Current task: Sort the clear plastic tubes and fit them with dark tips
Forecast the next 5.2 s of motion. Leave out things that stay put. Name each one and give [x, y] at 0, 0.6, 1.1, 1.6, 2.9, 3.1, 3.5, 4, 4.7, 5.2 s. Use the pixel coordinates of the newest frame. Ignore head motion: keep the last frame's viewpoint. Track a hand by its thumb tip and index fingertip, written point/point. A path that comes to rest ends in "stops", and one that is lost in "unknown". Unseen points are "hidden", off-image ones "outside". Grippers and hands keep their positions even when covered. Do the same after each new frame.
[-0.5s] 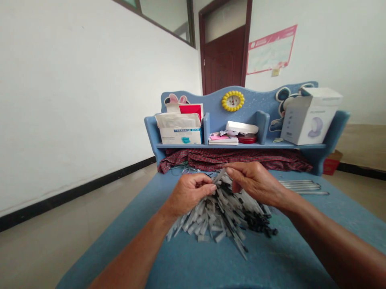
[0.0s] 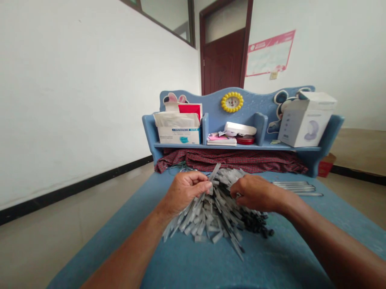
clear plastic tube: [213, 174] [216, 179] [219, 183] [222, 190] [230, 208] [230, 208] [230, 208] [232, 208] stops
small black tip: hidden hidden hidden [267, 221] [245, 199] [245, 199] [247, 200] [247, 201] hidden hidden
left hand: [211, 185]/[209, 190] [214, 188]/[212, 193] [218, 191]/[216, 195] [221, 198]/[218, 202] [227, 216]/[222, 219] stops
right hand: [243, 199]/[237, 202] [244, 198]/[238, 202] [272, 220]/[267, 222] [278, 227]/[275, 231] [246, 204]/[247, 205] [246, 206]/[248, 206] [248, 210]/[247, 207] [249, 205]/[246, 206] [246, 199]/[255, 214] [247, 196]/[256, 213]

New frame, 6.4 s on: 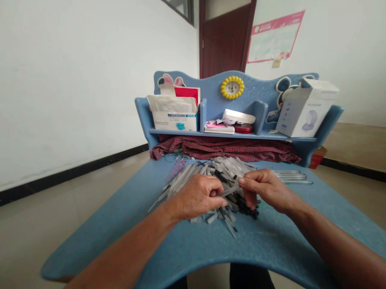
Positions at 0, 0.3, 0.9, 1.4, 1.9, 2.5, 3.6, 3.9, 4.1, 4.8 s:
clear plastic tube: [227, 192] [228, 190] [241, 184] [244, 183] [238, 193] [245, 184] [250, 168] [241, 167] [243, 177] [284, 178]
small black tip: hidden hidden [262, 167] [267, 171] [260, 176] [267, 170] hidden hidden hidden hidden
short clear pen cap: hidden hidden hidden [195, 224] [200, 212] [209, 197] [226, 179] [220, 176] hidden hidden
left hand: [226, 205]/[220, 202] [229, 206]/[222, 204] [200, 225]/[200, 229] [196, 229]/[195, 233] [204, 215]/[202, 214] [215, 203]/[216, 203] [227, 182]/[225, 185] [221, 181]/[217, 183] [226, 188]/[221, 192] [223, 188]/[220, 193]
right hand: [237, 181]/[248, 200] [233, 194]/[233, 196] [247, 179]/[246, 179] [250, 181]/[245, 180] [243, 188]/[238, 187] [250, 181]/[244, 178] [254, 160]/[248, 166] [239, 171]/[239, 175] [241, 181]/[236, 182] [299, 184]/[292, 183]

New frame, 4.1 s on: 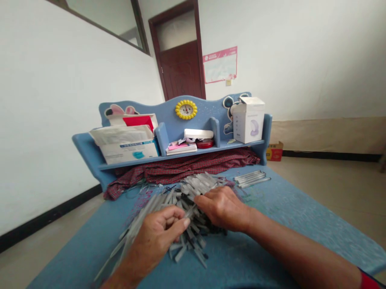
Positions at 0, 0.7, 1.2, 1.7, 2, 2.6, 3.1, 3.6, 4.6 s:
clear plastic tube: [196, 205] [250, 185] [252, 186] stops
left hand: [187, 219]/[186, 224] [183, 221]/[184, 227] [174, 251]/[172, 255] [174, 268]/[175, 269] [174, 261]/[174, 265] [171, 258]/[169, 263] [175, 246]/[176, 249] [182, 246]/[185, 242] [162, 214]/[161, 221]
right hand: [204, 205]/[201, 207] [262, 187]/[259, 187] [262, 185]/[259, 187] [236, 221]/[239, 225] [208, 265]/[217, 270] [209, 265]/[213, 271] [220, 273]/[225, 287] [218, 262]/[224, 275] [216, 189]/[216, 193]

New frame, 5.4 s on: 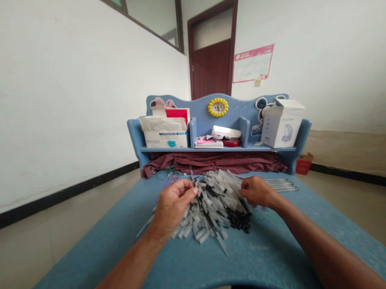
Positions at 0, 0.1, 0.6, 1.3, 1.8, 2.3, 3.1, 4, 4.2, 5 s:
clear plastic tube: [233, 181] [232, 177] [219, 193] [225, 188] [223, 239] [221, 242] [214, 217] [202, 209] [201, 209] [204, 219]
thin pen refill: [194, 184] [193, 182] [193, 185] [205, 197] [189, 186] [189, 186] [213, 210] hidden hidden hidden
left hand: [197, 189]/[194, 193] [197, 188]/[194, 192] [199, 190]/[196, 193] [209, 198]/[206, 202] [191, 184]/[189, 187] [194, 186]/[192, 188] [208, 203]/[208, 197] [202, 190]/[205, 190] [203, 191]/[205, 193] [214, 204]/[213, 204]
right hand: [244, 193]/[245, 197] [244, 189]/[244, 192] [235, 188]/[238, 186] [226, 187]/[224, 185] [217, 241]/[227, 242] [215, 241]/[223, 242] [209, 219]/[218, 226] [234, 192]/[237, 198] [247, 211]/[246, 213] [237, 213]/[236, 216]

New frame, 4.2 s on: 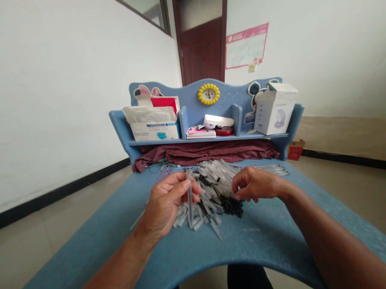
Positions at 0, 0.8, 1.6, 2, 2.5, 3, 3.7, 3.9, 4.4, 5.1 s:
clear plastic tube: [190, 201] [194, 209] [194, 215] [198, 213] [198, 213] [197, 215] [208, 210] [208, 207] [207, 208] [208, 200]
small black tip: hidden [225, 198] [205, 198] [212, 182] [211, 184] [209, 185] hidden hidden hidden hidden
left hand: [192, 183]/[194, 184] [204, 195]/[203, 194] [205, 199]/[202, 195] [209, 204]/[207, 200] [209, 204]/[207, 200] [208, 203]/[207, 201] [214, 215]/[210, 213] [213, 213]/[209, 210] [214, 213]/[209, 211] [209, 207]/[210, 210]
right hand: [238, 198]/[237, 200] [228, 201]/[228, 204] [205, 207]/[205, 211] [213, 182]/[212, 185] [211, 184]/[211, 187] [210, 187]/[212, 190] [214, 200]/[229, 209] [216, 196]/[220, 201] [213, 196]/[225, 207] [209, 192]/[225, 204]

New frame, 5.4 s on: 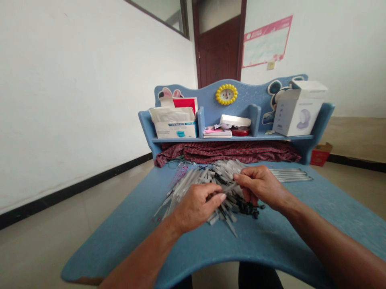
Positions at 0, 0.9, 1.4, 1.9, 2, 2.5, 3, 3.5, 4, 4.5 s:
clear plastic tube: [227, 189] [231, 182] [244, 176] [242, 181] [241, 183] [236, 189] [234, 187] [234, 184] [235, 181] [230, 175]
small black tip: hidden [245, 168] [261, 158] [257, 161] [257, 162] [256, 165] [255, 164] [258, 161] hidden hidden
short clear pen cap: hidden hidden hidden [214, 220] [211, 220] [207, 217] [214, 205] [219, 199] [220, 195] [220, 180]
left hand: [225, 198]/[226, 200] [228, 192]/[226, 189] [213, 223]/[211, 225] [211, 225]/[211, 229] [208, 228]/[208, 233] [211, 219]/[207, 219] [219, 208]/[217, 213] [219, 201]/[219, 208] [222, 197]/[219, 205] [225, 180]/[222, 193]
right hand: [231, 179]/[245, 193] [236, 177]/[233, 183] [246, 166]/[246, 171] [243, 171]/[244, 176] [243, 172]/[244, 177] [240, 178]/[240, 180] [241, 176]/[240, 178] [243, 172]/[242, 178] [242, 169]/[240, 177] [238, 177]/[232, 176]

